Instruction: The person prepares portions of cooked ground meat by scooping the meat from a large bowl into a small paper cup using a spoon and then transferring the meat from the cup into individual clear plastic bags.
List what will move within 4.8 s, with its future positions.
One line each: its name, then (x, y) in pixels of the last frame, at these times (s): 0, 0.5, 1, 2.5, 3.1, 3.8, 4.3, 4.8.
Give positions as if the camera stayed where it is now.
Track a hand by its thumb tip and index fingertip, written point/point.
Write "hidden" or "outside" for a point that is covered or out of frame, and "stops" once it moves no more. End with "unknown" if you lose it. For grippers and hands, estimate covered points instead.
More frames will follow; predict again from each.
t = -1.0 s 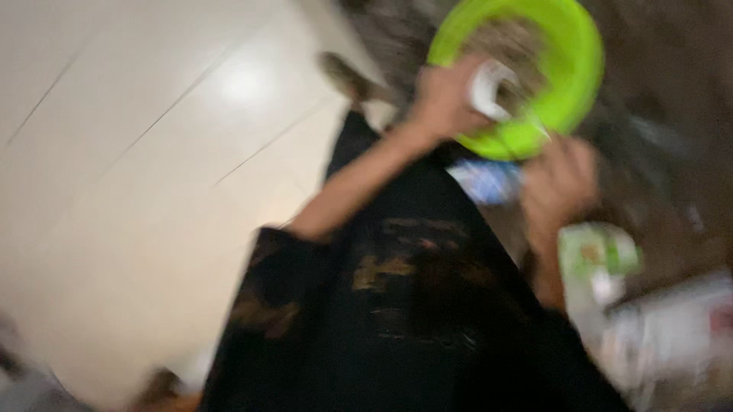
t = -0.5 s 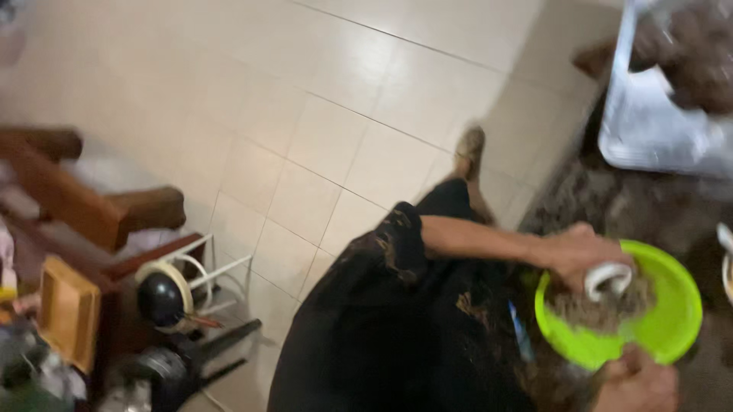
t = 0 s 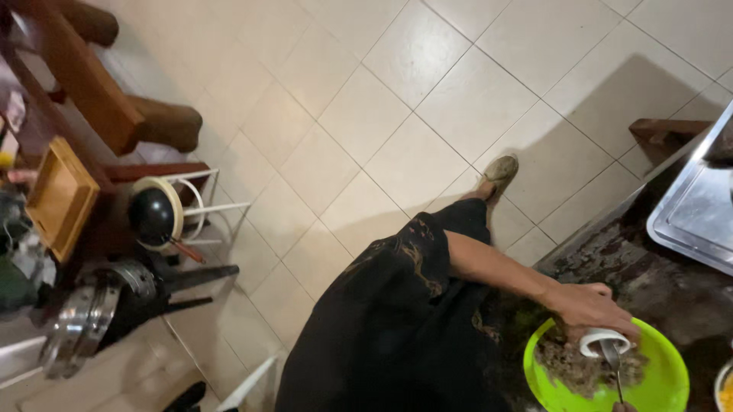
small white paper cup: (605, 343) (533, 240) (525, 249) (512, 204) (512, 207) (550, 264) (535, 266) (532, 271)
metal spoon: (616, 371) (564, 283) (530, 290) (490, 268) (491, 249) (531, 292) (539, 293) (546, 305)
left hand: (571, 358)/(636, 350) (509, 253)/(551, 231) (499, 252)/(541, 242) (493, 215)/(526, 194) (491, 213)/(527, 196) (529, 272)/(567, 254) (510, 268)/(550, 256) (507, 277)/(550, 269)
right hand: (616, 364)/(621, 363) (565, 328)/(570, 326) (519, 321)/(530, 315) (487, 284)/(486, 281) (488, 261)/(486, 261) (513, 303)/(518, 304) (522, 328)/(539, 318) (541, 343)/(546, 333)

